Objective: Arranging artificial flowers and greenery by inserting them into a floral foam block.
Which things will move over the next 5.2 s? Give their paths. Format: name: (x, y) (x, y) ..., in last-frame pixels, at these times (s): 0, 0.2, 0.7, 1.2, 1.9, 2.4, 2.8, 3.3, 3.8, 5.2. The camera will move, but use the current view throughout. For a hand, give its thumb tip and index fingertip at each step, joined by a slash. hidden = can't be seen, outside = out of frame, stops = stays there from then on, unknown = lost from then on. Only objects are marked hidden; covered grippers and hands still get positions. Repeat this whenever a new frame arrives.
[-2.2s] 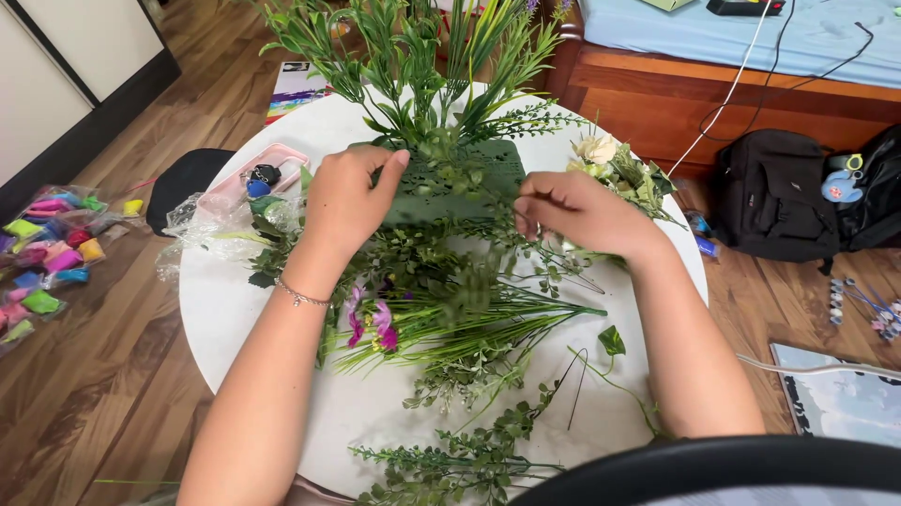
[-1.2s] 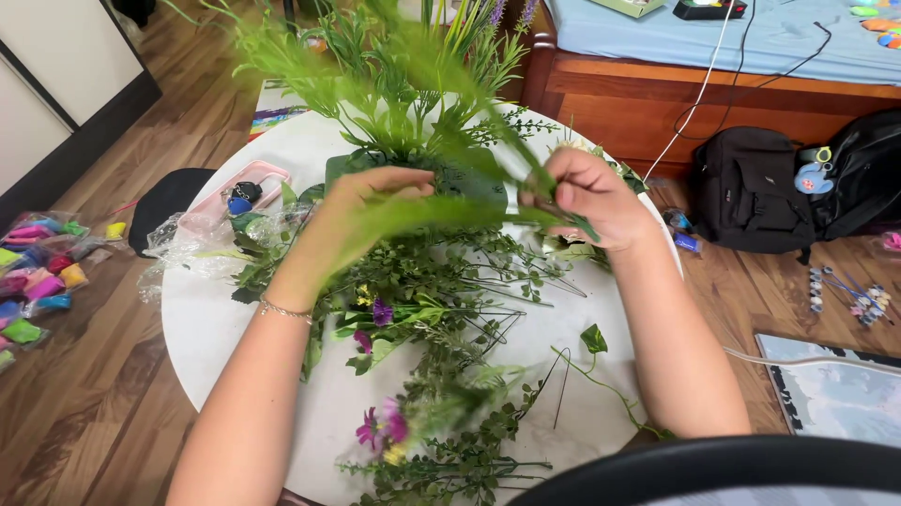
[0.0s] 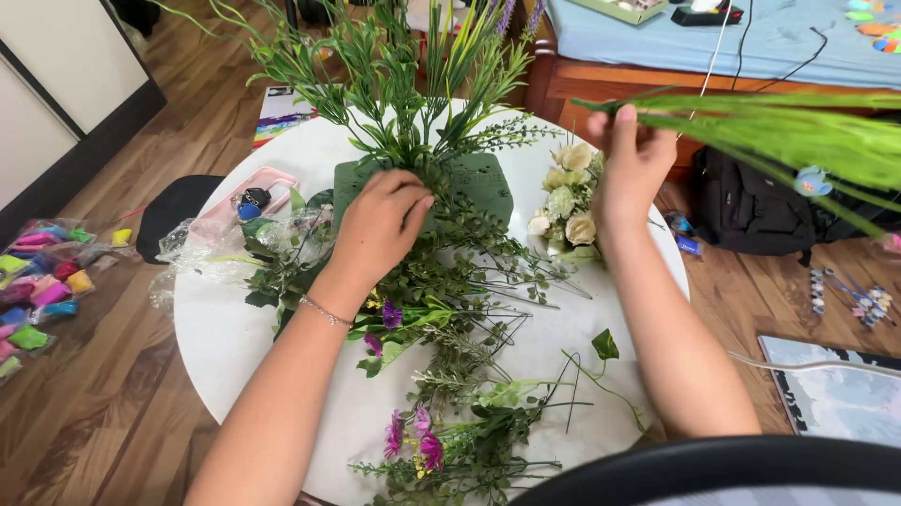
long green grass bunch: (760, 129) (679, 31) (581, 60) (558, 68) (556, 63) (541, 56) (534, 60) (532, 68) (539, 77) (540, 83)
left hand: (428, 201)/(429, 196) (420, 213)/(421, 192) (415, 215)/(420, 196) (414, 214)/(419, 196) (416, 215)/(421, 196) (416, 217)/(421, 197) (414, 216)/(420, 198) (414, 216)/(421, 198) (412, 217)/(420, 199) (405, 201)/(433, 205)
right hand: (629, 111)/(625, 108) (573, 86)/(577, 84) (504, 123)/(499, 112) (480, 137)/(480, 123) (479, 138)/(476, 129) (478, 146)/(474, 137) (476, 153)/(470, 145) (472, 160)/(468, 151) (471, 168)/(483, 148) (491, 256)/(482, 257)

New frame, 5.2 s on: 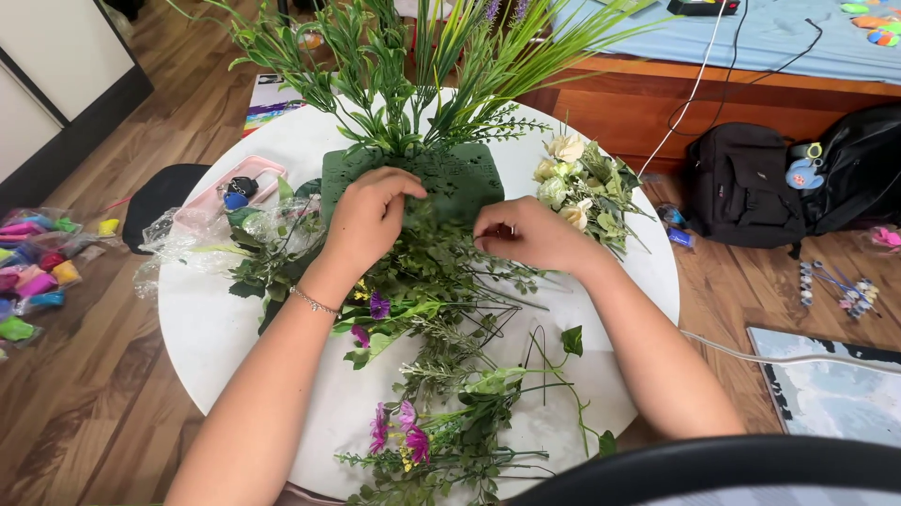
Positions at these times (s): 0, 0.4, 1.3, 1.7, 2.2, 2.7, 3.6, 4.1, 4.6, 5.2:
small round-leaf sprig: hidden hidden hidden (425, 194) (439, 225) (459, 155) (274, 127) (272, 89) (269, 107) (292, 101)
dark-stemmed leafy sprig: (458, 246) (468, 202) (557, 183) (560, 262) (534, 340) stops
left hand: (394, 186)/(423, 191) (451, 241)/(444, 203) (436, 221)/(449, 219) (404, 174)/(414, 182) (433, 201)/(437, 194) (470, 227)/(481, 199) (324, 139)/(318, 154) (335, 134)/(326, 140) (340, 144)/(333, 155) (344, 138)/(341, 143)
right hand: (481, 243)/(473, 244) (508, 188)/(499, 191) (571, 154)/(522, 124) (598, 159)/(532, 250) (469, 255)/(470, 266) (478, 204)/(466, 218) (466, 210)/(460, 189) (465, 223)/(456, 191) stops

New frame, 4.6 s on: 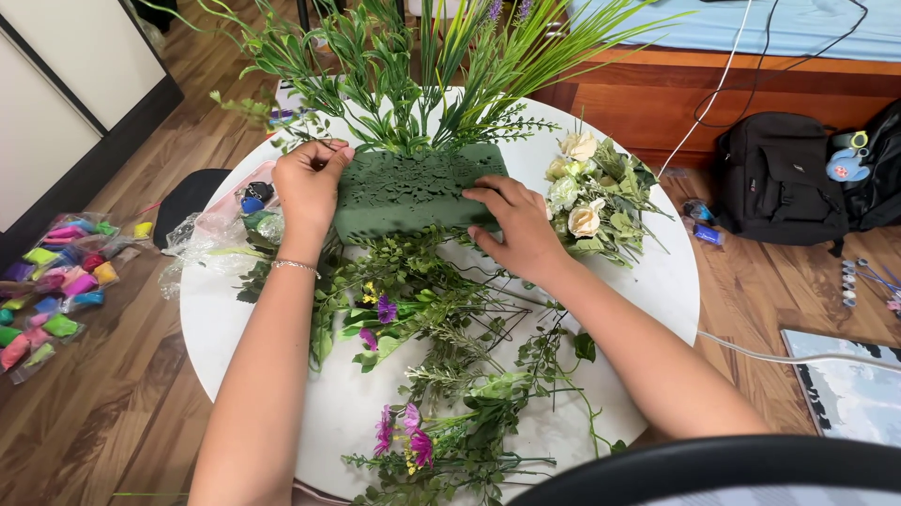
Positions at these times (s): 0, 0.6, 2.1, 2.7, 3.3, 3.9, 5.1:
small round-leaf sprig: (279, 117) (301, 111) (299, 120) stops
branching round-leaf sprig: hidden hidden hidden hidden (439, 250) (454, 148) (289, 155)
left hand: (350, 150)/(344, 161) (354, 144)/(351, 149) (354, 157)/(352, 148) (346, 154)/(345, 158) (352, 168)/(325, 184) (466, 222)/(477, 201) (353, 165)/(351, 171)
right hand: (475, 227)/(467, 194) (474, 234)/(464, 196) (474, 232)/(462, 194) (534, 288)/(534, 288) (519, 270)/(516, 259) (547, 175)/(539, 176) (476, 225)/(468, 199)

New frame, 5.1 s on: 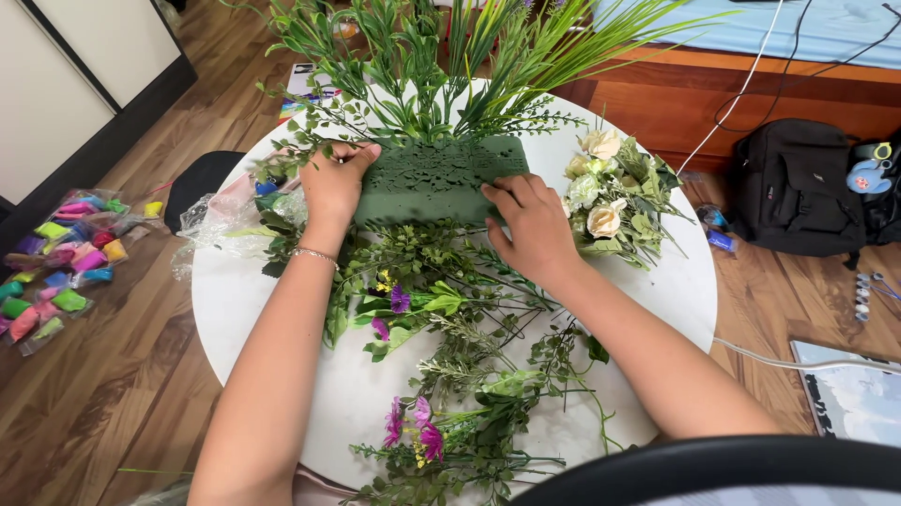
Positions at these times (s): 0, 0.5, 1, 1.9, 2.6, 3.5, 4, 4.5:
branching round-leaf sprig: (306, 139) (303, 135) (303, 135) (308, 129) (307, 124) (298, 148) stops
long leafy branch: (420, 250) (420, 250) (420, 250) (420, 250) (420, 250) (420, 250) (420, 253) (493, 179)
left hand: (370, 153)/(367, 159) (373, 148)/(368, 155) (379, 149)/(370, 153) (361, 142)/(352, 152) (371, 144)/(358, 146) (360, 151)/(356, 144) (374, 162)/(354, 191) (381, 148)/(385, 139)
right hand: (492, 220)/(485, 193) (490, 220)/(484, 191) (487, 222)/(483, 191) (501, 200)/(478, 176) (502, 197)/(479, 176) (511, 195)/(503, 179) (486, 237)/(483, 228) (533, 177)/(534, 173)

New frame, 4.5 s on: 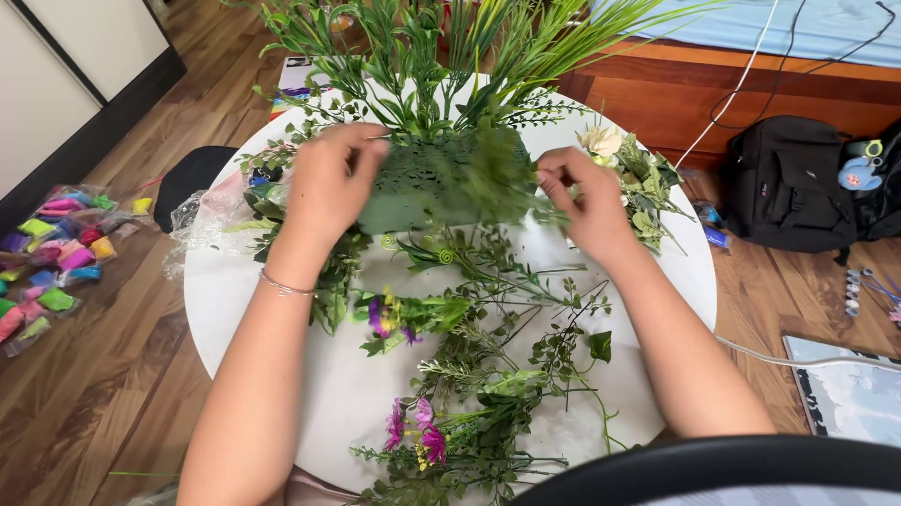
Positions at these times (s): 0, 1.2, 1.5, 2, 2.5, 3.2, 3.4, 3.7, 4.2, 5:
long leafy branch: (493, 176) (485, 117) (597, 199) (599, 170) (262, 138) (252, 129) (232, 152) (247, 154) (87, 112) (257, 106)
purple and yellow flower sprig: (405, 315) (403, 354) stops
left hand: (378, 143)/(383, 134) (491, 207)/(491, 195) (484, 204)/(496, 195) (501, 227)/(504, 210) (348, 126)/(346, 134) (339, 147)/(342, 158) (338, 143)/(345, 154) (347, 156)/(344, 152) (184, 113)/(180, 110) (339, 131)/(344, 129)
right hand: (533, 173)/(535, 169) (492, 209)/(481, 214) (491, 211)/(479, 203) (498, 204)/(509, 218) (503, 202)/(502, 167) (496, 208)/(490, 179) (497, 213)/(490, 183) (497, 218)/(489, 183) stops

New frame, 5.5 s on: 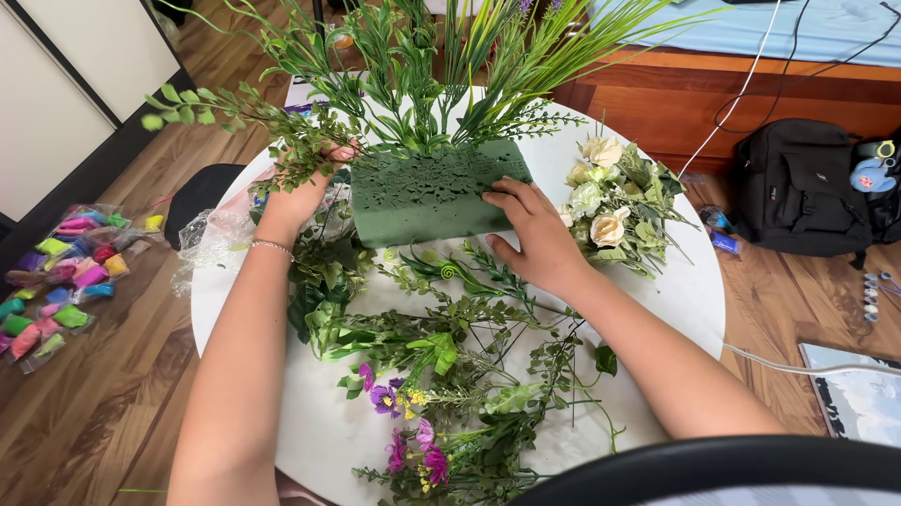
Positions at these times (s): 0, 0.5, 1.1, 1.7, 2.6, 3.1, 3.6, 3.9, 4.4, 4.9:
long leafy branch: (268, 124) (275, 104) (281, 119) (287, 110) (288, 134) (287, 128) (282, 125) (291, 131) stops
left hand: (318, 151)/(333, 146) (351, 153)/(350, 156) (355, 152)/(352, 155) (354, 158)/(347, 157) (310, 156)/(311, 155) (348, 156)/(340, 152) (343, 150)/(344, 143) (346, 197)/(338, 180) (41, 128)/(75, 111) (463, 244)/(491, 239)
right hand: (493, 236)/(485, 197) (488, 239)/(485, 195) (490, 241)/(484, 195) (489, 236)/(475, 197) (490, 237)/(477, 196) (489, 238)/(477, 196) (494, 240)/(475, 197) (494, 235)/(477, 192) (509, 220)/(518, 226) (524, 299)/(531, 285)

